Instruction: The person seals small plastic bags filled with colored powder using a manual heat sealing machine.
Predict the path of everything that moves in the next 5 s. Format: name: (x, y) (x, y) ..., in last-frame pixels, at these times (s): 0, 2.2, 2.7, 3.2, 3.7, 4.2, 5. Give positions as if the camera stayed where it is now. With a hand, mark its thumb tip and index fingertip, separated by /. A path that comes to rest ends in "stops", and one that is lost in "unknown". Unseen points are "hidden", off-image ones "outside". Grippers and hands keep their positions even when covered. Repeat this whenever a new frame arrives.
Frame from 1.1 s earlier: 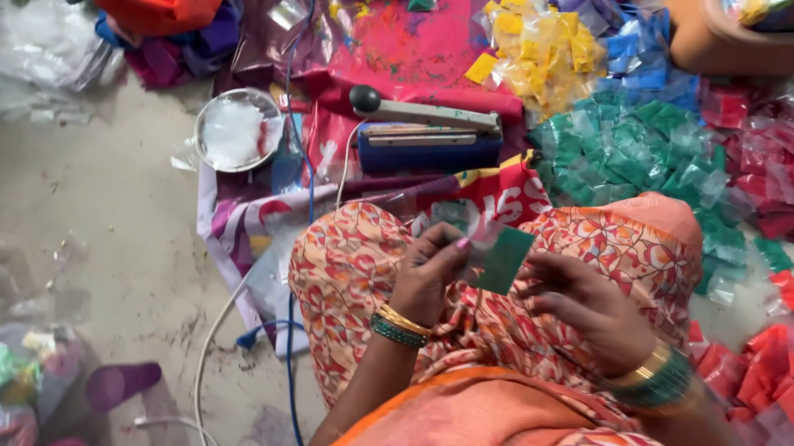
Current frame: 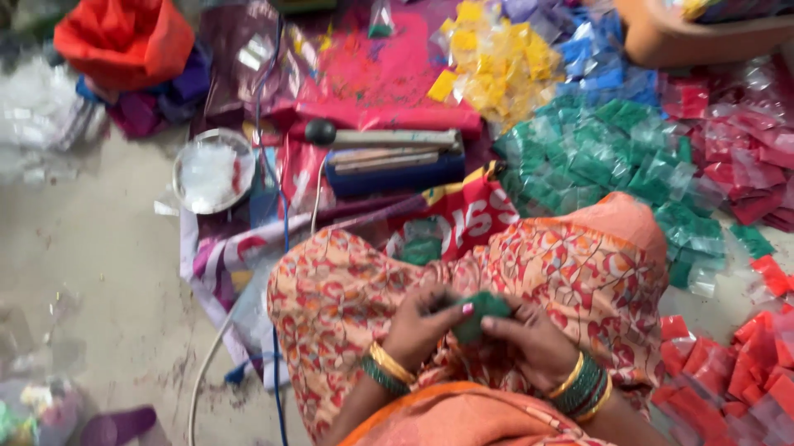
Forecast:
green powder packet: (479, 316) (660, 156) stops
green powder packet: (381, 22) (381, 22) (381, 22) (368, 24) (389, 153) (440, 300) (463, 289)
left hand: (464, 312)/(464, 303) (335, 278)/(304, 255) (360, 278)/(343, 266) (355, 280)/(338, 275) (357, 254)/(345, 244) (435, 282)/(446, 278) (443, 273)/(447, 271)

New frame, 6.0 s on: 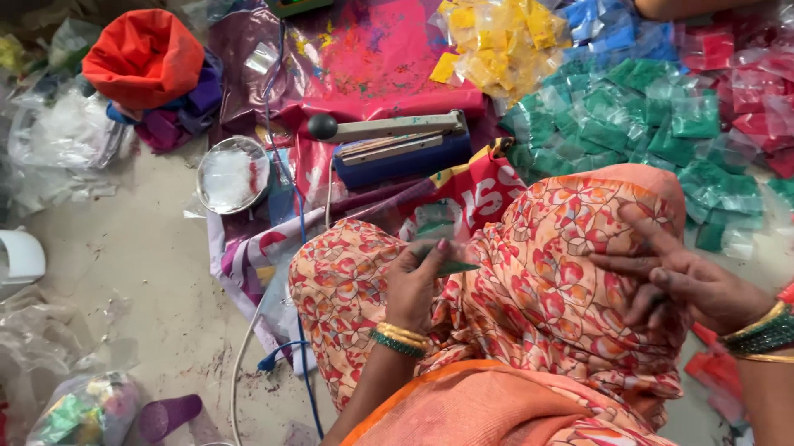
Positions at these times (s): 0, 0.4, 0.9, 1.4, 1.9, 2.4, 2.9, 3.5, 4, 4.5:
green powder packet: (452, 260) (441, 261) (467, 267) (449, 263) (459, 264) (408, 158) (402, 167) (405, 159) stops
blue heat sealer with lever: (401, 147) (401, 147) (401, 147) (401, 147) (401, 147) (401, 147) (410, 143) (412, 146) (413, 145) (418, 142)
left hand: (443, 247)/(446, 246) (430, 243)/(435, 240) (457, 251)/(465, 248) (433, 253)/(439, 251) (446, 244)/(446, 245) (401, 138)/(388, 125) (360, 84)/(334, 76) (372, 96)/(339, 86) (365, 105)/(335, 96) (365, 106)/(335, 94)
right hand: (653, 279)/(624, 211) (652, 223)/(637, 194) (503, 276)/(492, 241) (480, 266)/(478, 254) (480, 260)/(477, 246) (421, 176)/(413, 172) (408, 175)/(406, 173) (408, 166)/(404, 161) (409, 160)/(406, 158) (411, 185)/(414, 172)

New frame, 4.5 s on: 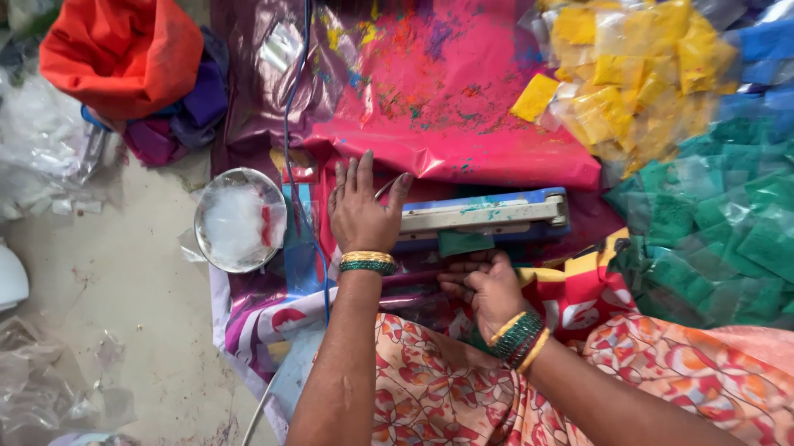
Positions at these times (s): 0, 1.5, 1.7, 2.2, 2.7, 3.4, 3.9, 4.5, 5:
green powder packet: (465, 240) (474, 267) (484, 312) outside hidden hidden hidden hidden hidden
green powder packet: hidden (452, 40) (452, 40) (452, 40) (452, 40) (452, 40) (456, 18) (429, 220) outside
blue heat sealer with lever: (478, 219) (459, 245) stops
left hand: (407, 179)/(365, 153) (456, 276)/(449, 268) (464, 309)/(460, 301) (519, 442)/(525, 435) outside/(328, 435) (388, 357)/(366, 344) (396, 350)/(379, 344) (386, 356)/(369, 343) outside
right hand: (465, 276)/(469, 254) (485, 264)/(478, 257) (497, 297)/(493, 294) outside/(606, 419) outside (545, 206)/(548, 189) (463, 16)/outside (462, 209)/(466, 202) outside

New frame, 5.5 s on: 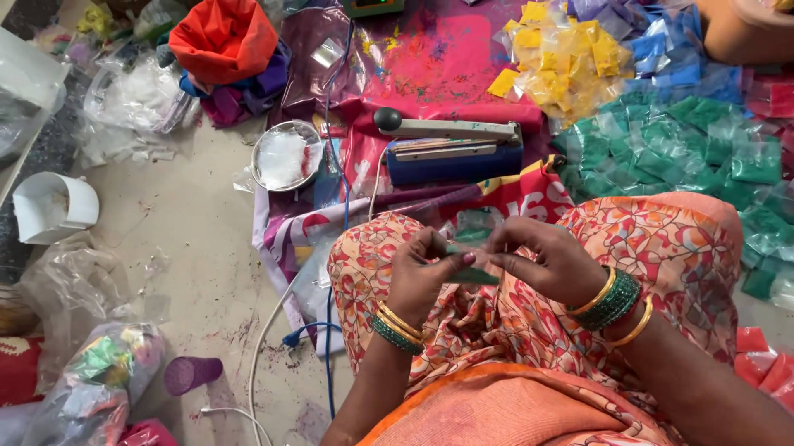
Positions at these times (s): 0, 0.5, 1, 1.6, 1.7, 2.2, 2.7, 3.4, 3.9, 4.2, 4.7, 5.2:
green powder packet: (473, 269) (469, 229) (440, 186) (447, 168) (449, 167) (456, 164) (456, 164) (463, 178) (455, 190) (456, 226) (493, 285) (502, 291)
left hand: (469, 257)/(451, 258) (455, 222)/(439, 228) (392, 106)/(368, 92) (421, 108)/(387, 102) (418, 105)/(383, 105) (413, 113)/(381, 109) (416, 112)/(388, 106) (447, 180)/(441, 186) (442, 203)/(437, 201) (441, 219)/(441, 215) (467, 259)/(470, 259) (477, 268)/(480, 270)
right hand: (496, 261)/(493, 250) (476, 248)/(466, 241) (447, 200)/(443, 199) (449, 177)/(446, 174) (452, 177)/(448, 174) (451, 183)/(456, 181) (457, 186)/(462, 178) (473, 177)/(469, 180) (468, 188)/(466, 188) (476, 207)/(473, 210) (508, 284)/(501, 276) (519, 286)/(517, 283)

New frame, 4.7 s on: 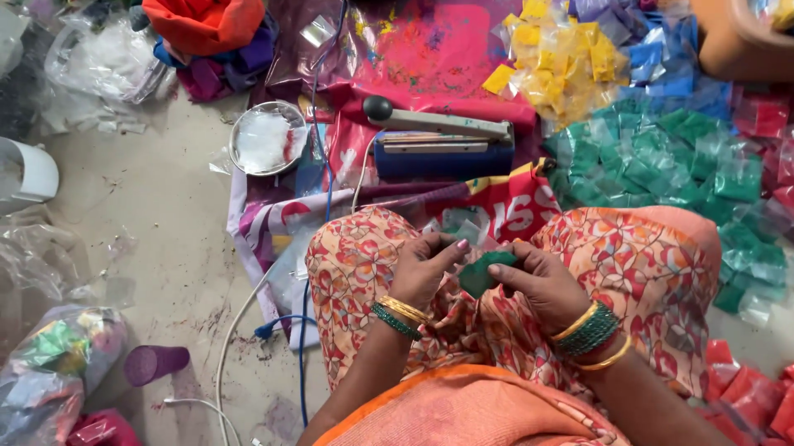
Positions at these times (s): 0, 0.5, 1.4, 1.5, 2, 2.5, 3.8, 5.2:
green powder packet: (484, 269) (493, 275) (514, 268) (517, 267) (523, 276) (511, 274) hidden hidden
left hand: (461, 243)/(464, 243) (471, 252)/(473, 254) (483, 256)/(486, 255) (482, 255)/(487, 259) (490, 273)/(492, 278) (473, 261)/(478, 268) (477, 306)/(471, 296) (470, 213)/(464, 207)
right hand: (498, 269)/(491, 261) (509, 272)/(507, 268) (534, 264)/(527, 255) (535, 261)/(531, 257) (535, 253)/(531, 253) (528, 256)/(526, 254) (466, 234)/(467, 212) (478, 198)/(477, 183)

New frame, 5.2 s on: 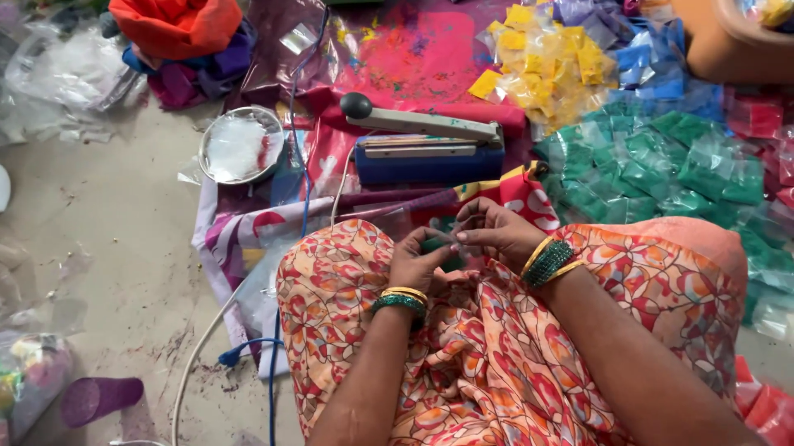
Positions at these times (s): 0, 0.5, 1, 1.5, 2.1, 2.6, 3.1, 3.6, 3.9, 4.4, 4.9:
green powder packet: (443, 250) (445, 242) (450, 233) (437, 224) (451, 229) (446, 235) (454, 231) (450, 233) (456, 238) (468, 262) (455, 244)
left hand: (456, 248)/(450, 241) (453, 241)/(448, 240) (451, 235)/(453, 233) (419, 213)/(424, 211) (444, 223)/(444, 220) (448, 229)/(444, 227) (473, 239)/(467, 215) (461, 231)/(458, 219) (459, 237)/(458, 228) (471, 253)/(474, 248) (463, 239)/(465, 239)
right hand: (465, 233)/(463, 216) (469, 239)/(467, 233) (466, 229)/(464, 234) (488, 252)/(481, 231) (465, 231)/(467, 223) (458, 239)/(462, 231) (470, 223)/(462, 223) (472, 228)/(470, 223) (471, 233)/(469, 228) (480, 262)/(482, 254) (468, 244)/(470, 235)

